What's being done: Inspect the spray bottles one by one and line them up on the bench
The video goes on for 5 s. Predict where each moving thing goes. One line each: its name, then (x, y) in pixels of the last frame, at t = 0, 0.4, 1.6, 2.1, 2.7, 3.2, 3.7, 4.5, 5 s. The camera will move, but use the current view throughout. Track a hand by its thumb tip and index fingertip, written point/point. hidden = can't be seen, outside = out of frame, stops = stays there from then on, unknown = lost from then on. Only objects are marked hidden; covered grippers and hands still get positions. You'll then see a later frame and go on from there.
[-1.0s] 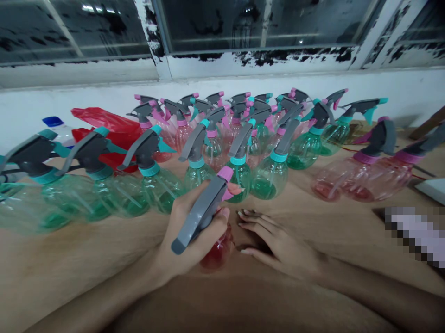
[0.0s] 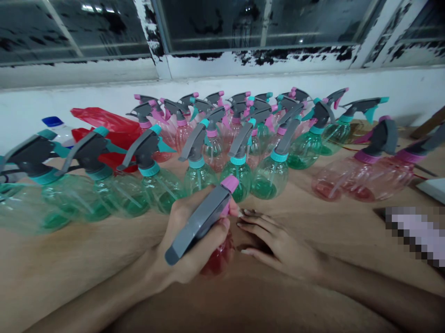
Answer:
left hand: (228, 218)/(238, 215) (228, 215)/(234, 214) (227, 214)/(233, 214) (228, 215)/(236, 218) (227, 213)/(235, 213) (226, 214)/(233, 214) (228, 210)/(232, 212) (228, 212)/(231, 214) (228, 210)/(229, 212)

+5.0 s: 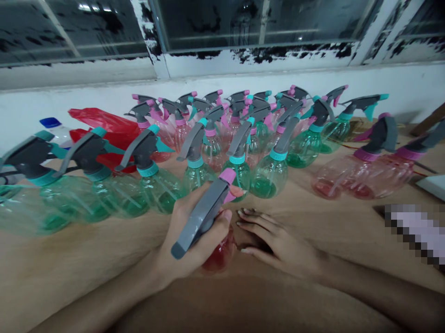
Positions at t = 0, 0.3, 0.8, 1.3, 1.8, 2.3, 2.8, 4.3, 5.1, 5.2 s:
pink spray bottle with grey trigger head: (213, 228) (212, 228) (213, 230) (212, 230) (212, 230) (217, 228) (285, 210) (315, 158) stops
left hand: (226, 210)/(227, 212) (227, 212)/(231, 213) (226, 212)/(232, 214) (230, 210)/(239, 199) (227, 210)/(232, 214) (234, 210)/(243, 196) (307, 195)/(313, 179) (299, 253)/(304, 228) (304, 239)/(317, 227) (317, 235)/(329, 226)
right hand: (248, 251)/(238, 225) (247, 252)/(237, 225) (246, 252)/(237, 225) (246, 251)/(238, 224) (246, 252)/(238, 223) (246, 252)/(237, 221) (291, 269)/(282, 207) (322, 173)/(325, 155) (351, 159)/(356, 158) (355, 165)/(360, 163)

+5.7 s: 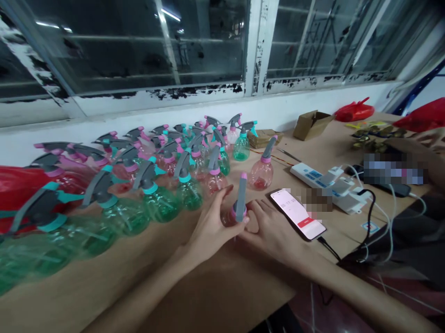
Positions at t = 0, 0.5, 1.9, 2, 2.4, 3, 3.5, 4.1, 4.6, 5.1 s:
pink spray bottle with grey trigger head: (238, 213) (176, 247) (122, 254) (122, 253) (118, 257) (123, 253) (121, 255) stops
left hand: (243, 219)/(232, 189) (183, 242)/(182, 222) (128, 243)/(140, 216) (129, 243)/(140, 214) (124, 245)/(134, 237) (131, 243)/(143, 218) (131, 242)/(140, 218) (130, 243)/(140, 223) (131, 243)/(139, 216) (129, 243)/(138, 227)
right hand: (236, 227)/(245, 217) (164, 279)/(176, 247) (170, 267)/(164, 246) stops

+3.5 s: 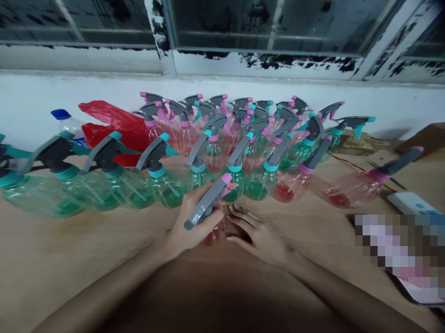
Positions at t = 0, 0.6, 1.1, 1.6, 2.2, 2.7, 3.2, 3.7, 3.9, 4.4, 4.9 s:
left hand: (220, 207)/(236, 188) (219, 208)/(234, 192) (220, 208)/(235, 186) (219, 207)/(232, 196) (219, 208)/(230, 203) (218, 208)/(232, 191) (218, 209)/(231, 195) (218, 209)/(232, 192) (217, 209)/(233, 192) (217, 208)/(232, 192) (219, 210)/(228, 203)

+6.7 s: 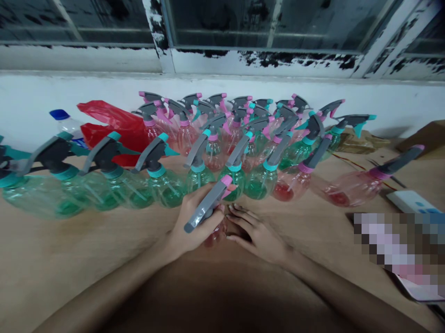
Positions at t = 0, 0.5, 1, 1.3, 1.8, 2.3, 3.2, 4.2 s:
left hand: (219, 210)/(225, 203) (220, 209)/(229, 198) (222, 208)/(232, 192) (221, 212)/(229, 208) (221, 210)/(230, 200) (221, 209)/(231, 194) (221, 209)/(231, 193) (220, 214)/(228, 210)

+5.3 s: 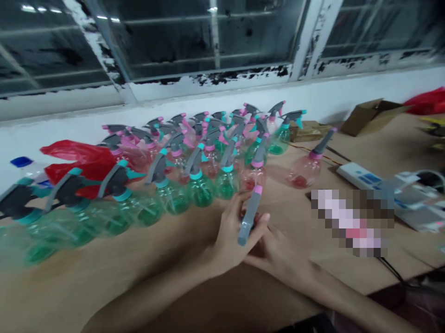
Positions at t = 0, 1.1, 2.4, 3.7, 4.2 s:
pink spray bottle with grey trigger head: (252, 227) (283, 167) stops
pink spray bottle with grey trigger head: (310, 164) (310, 164) (307, 160) (188, 231) (176, 238)
left hand: (265, 217)/(259, 197) (266, 211)/(268, 203) (292, 193)/(292, 184) (198, 231)/(190, 200) (179, 228)/(183, 224)
right hand: (241, 252)/(243, 226) (280, 177)/(289, 156) (308, 162)/(316, 154) (176, 256)/(187, 232) (201, 265)/(197, 223)

